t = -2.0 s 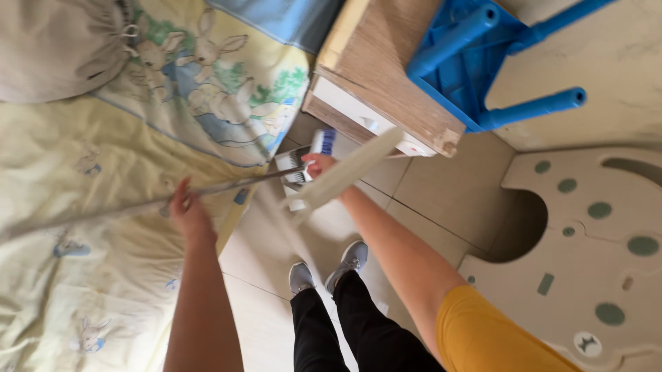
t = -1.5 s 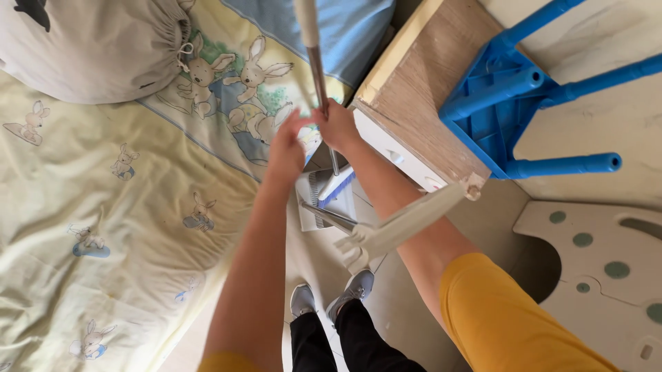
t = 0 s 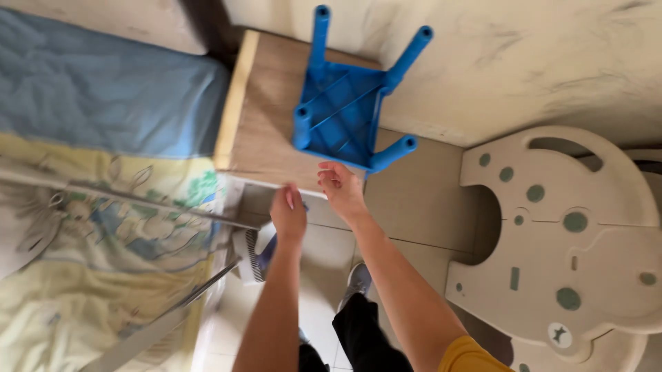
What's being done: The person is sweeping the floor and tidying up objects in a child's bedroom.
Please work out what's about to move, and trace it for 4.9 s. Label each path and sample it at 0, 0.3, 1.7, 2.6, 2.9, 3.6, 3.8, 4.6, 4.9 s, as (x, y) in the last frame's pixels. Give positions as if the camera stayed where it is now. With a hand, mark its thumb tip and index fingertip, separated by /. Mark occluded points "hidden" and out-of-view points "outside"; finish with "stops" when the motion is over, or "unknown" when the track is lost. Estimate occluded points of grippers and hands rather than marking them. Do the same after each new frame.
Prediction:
wooden nightstand with white drawer: (290, 116) (290, 116) (290, 119) (293, 128) (302, 133) (373, 158) (411, 163) (449, 177) (450, 173)
blue plastic stool: (341, 112) (341, 112) (336, 117) (335, 132) (344, 142) (418, 168) (456, 177) (501, 188) (503, 191)
left hand: (294, 193)/(292, 189) (277, 137)/(274, 132) (239, 123)/(214, 136) (237, 129)/(212, 139) (246, 134)/(220, 142) (315, 156)/(287, 164) (360, 156)/(334, 160) (403, 184)/(381, 190) (404, 184)/(381, 189)
right hand: (321, 181)/(318, 172) (355, 200)/(352, 198) (389, 79)/(379, 71) (394, 86)/(382, 73) (396, 97)/(392, 88) (453, 118)/(448, 117) (495, 131)/(488, 131) (547, 129)/(533, 131) (623, 107)/(604, 113)

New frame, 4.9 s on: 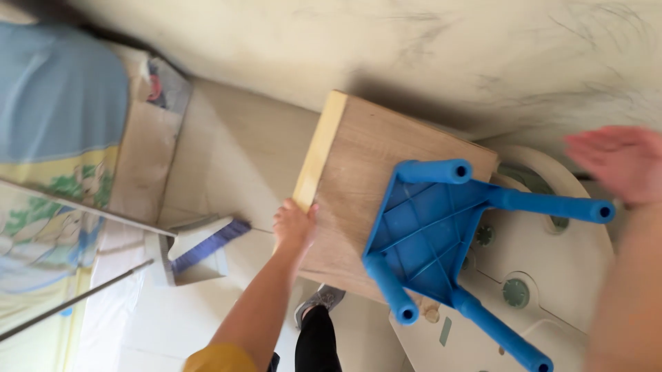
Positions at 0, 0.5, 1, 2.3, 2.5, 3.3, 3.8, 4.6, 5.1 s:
broom with purple bristles and metal handle: (88, 209) (88, 209) (88, 209) (279, 170) (304, 162) (297, 262) (307, 167) (320, 186) (298, 230)
white long-handled dustpan: (188, 258) (188, 258) (188, 258) (178, 246) (205, 230) (216, 235) (212, 218) (219, 229) (206, 233)
wooden nightstand with white drawer: (378, 196) (355, 196) stops
left hand: (315, 207)/(288, 208) (233, 178)/(239, 182) (125, 308)/(136, 312) (121, 301)/(120, 307) (156, 289)/(155, 295) (165, 267)/(175, 275) (153, 276)/(159, 278) (152, 284)/(150, 291) (137, 297)/(144, 306)
right hand: (632, 133)/(601, 139) (282, 188)/(285, 183) (5, 233)/(10, 226) (274, 223)/(269, 199) (293, 206)/(300, 198) (286, 302)/(286, 285) (303, 199)/(306, 196) (309, 219)/(314, 220) (298, 260)/(298, 248)

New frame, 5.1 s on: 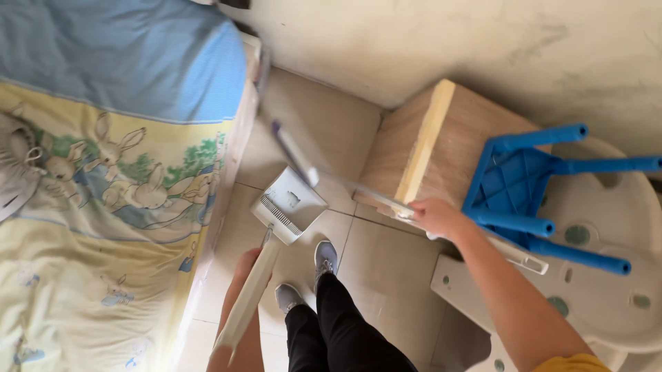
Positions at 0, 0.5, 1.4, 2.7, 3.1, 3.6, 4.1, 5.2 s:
broom with purple bristles and metal handle: (383, 199) (328, 127) (343, 170) (340, 259) (382, 215) (349, 274) (368, 195) (381, 214)
white long-handled dustpan: (290, 205) (251, 211) (243, 244) (266, 244) (268, 244) (268, 252) (247, 264) (280, 248)
left hand: (262, 250)/(269, 258) (229, 264)/(229, 272) (224, 295)/(224, 301) (251, 280)/(254, 288) (238, 294)/(241, 307) (251, 288)/(254, 296) (225, 319)/(225, 325) (253, 295)/(257, 302)
right hand: (415, 213)/(409, 206) (349, 146)/(350, 146) (360, 187)/(365, 188) (378, 279)/(371, 267) (413, 258)/(407, 247) (385, 291)/(379, 280) (396, 221)/(392, 210) (398, 234)/(398, 233)

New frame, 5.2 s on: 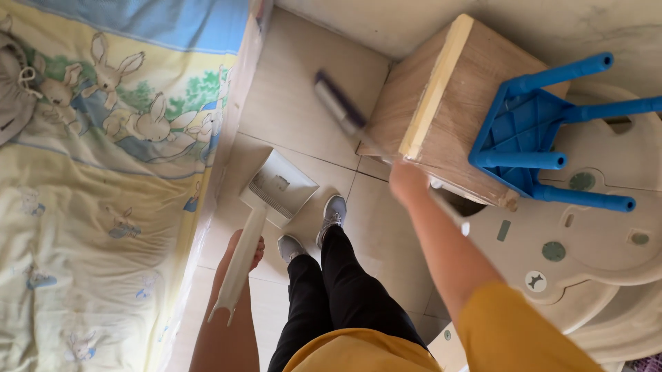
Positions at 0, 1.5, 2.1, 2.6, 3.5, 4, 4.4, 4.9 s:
broom with purple bristles and metal handle: (383, 153) (373, 102) (347, 101) (431, 61) (387, 236) (373, 243) (376, 209) (312, 220)
white long-handled dustpan: (279, 187) (264, 139) (270, 135) (290, 140) (272, 197) (258, 218) (242, 221) (228, 223)
left hand: (253, 232)/(257, 238) (254, 174)/(260, 180) (252, 179)/(256, 184) (267, 200)/(266, 208) (253, 237)/(253, 245) (269, 249)/(269, 252) (256, 249)/(254, 255) (242, 249)/(242, 253)
right hand: (400, 172)/(400, 173) (407, 112)/(400, 106) (366, 113)/(368, 116) (447, 80)/(445, 83) (410, 270)/(405, 255) (401, 275)/(400, 259) (402, 229)/(403, 218) (331, 233)/(327, 222)

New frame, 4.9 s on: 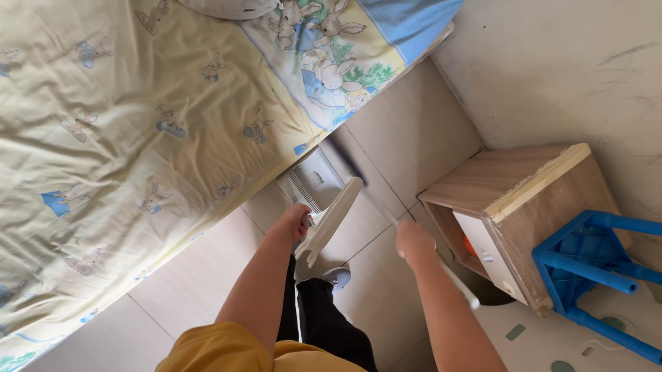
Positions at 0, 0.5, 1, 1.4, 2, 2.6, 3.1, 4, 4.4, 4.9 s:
broom with purple bristles and metal handle: (393, 220) (409, 256) (456, 287) outside outside (470, 274) (411, 272) (415, 327) (444, 255) (512, 168)
white long-handled dustpan: (312, 183) (313, 188) (302, 267) (286, 331) (281, 284) (375, 222) (374, 197) (389, 232) (385, 195) (399, 174)
left hand: (309, 210)/(308, 213) (309, 225)/(306, 230) (320, 288)/(309, 291) (286, 336)/(287, 333) (275, 302)/(271, 307) (335, 229)/(338, 233) (331, 209)/(328, 213) (349, 225)/(345, 229) (344, 190)/(349, 195) (351, 179)/(350, 186)
right hand: (406, 239)/(404, 229) (442, 307)/(442, 292) (487, 330)/(489, 320) outside outside (473, 305)/(470, 296) (416, 307)/(414, 293) (417, 358)/(415, 344) (447, 282)/(441, 278) (498, 190)/(496, 193)

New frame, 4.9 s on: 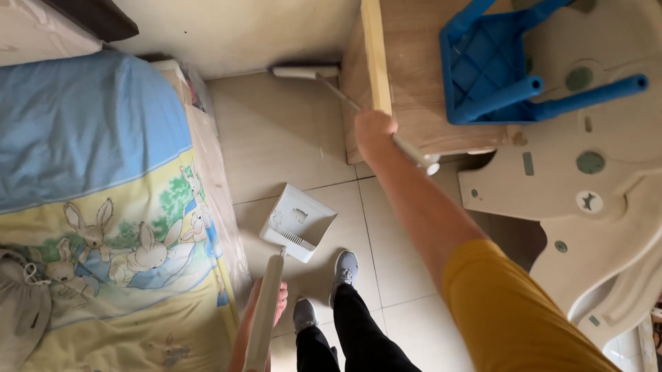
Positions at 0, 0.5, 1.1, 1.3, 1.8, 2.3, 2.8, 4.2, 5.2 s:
broom with purple bristles and metal handle: (350, 104) (361, 139) (371, 160) (377, 213) (326, 185) (364, 242) (339, 271) (398, 199) (460, 165)
white long-handled dustpan: (298, 222) (299, 222) (300, 222) (300, 224) (275, 240) stops
left hand: (273, 286)/(280, 290) (275, 282)/(281, 290) (289, 287)/(289, 281) (282, 275)/(284, 283) (252, 307)/(254, 311) (253, 322)/(257, 316) (251, 317)/(257, 320) (413, 227)/(407, 218) (476, 163)/(469, 162)
right hand: (365, 133)/(368, 134) (392, 154)/(386, 152) (394, 178)/(391, 177) (411, 226)/(400, 218) (350, 210)/(350, 206) (393, 258)/(381, 246) (372, 284)/(358, 268) (466, 246)/(449, 221) (461, 145)/(460, 137)

